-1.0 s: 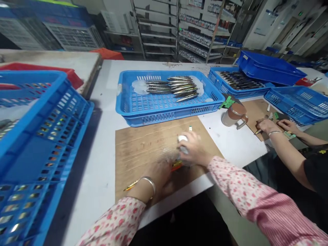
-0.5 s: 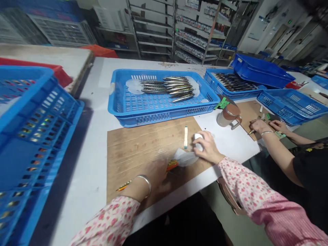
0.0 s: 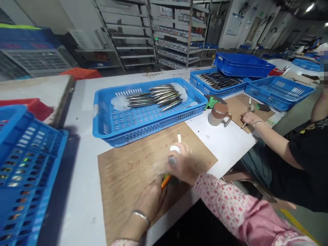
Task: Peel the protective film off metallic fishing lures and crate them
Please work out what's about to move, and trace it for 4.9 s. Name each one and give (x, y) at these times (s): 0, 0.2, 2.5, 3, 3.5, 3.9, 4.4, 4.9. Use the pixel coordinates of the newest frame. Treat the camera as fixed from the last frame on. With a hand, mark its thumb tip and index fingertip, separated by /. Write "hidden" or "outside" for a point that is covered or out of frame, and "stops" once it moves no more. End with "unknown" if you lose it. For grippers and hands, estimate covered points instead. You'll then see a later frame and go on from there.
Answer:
small white-topped hand tool: (174, 154) (198, 139) hidden hidden (197, 149) (195, 146) stops
right hand: (170, 158)/(170, 152) (193, 136)/(193, 132) unknown

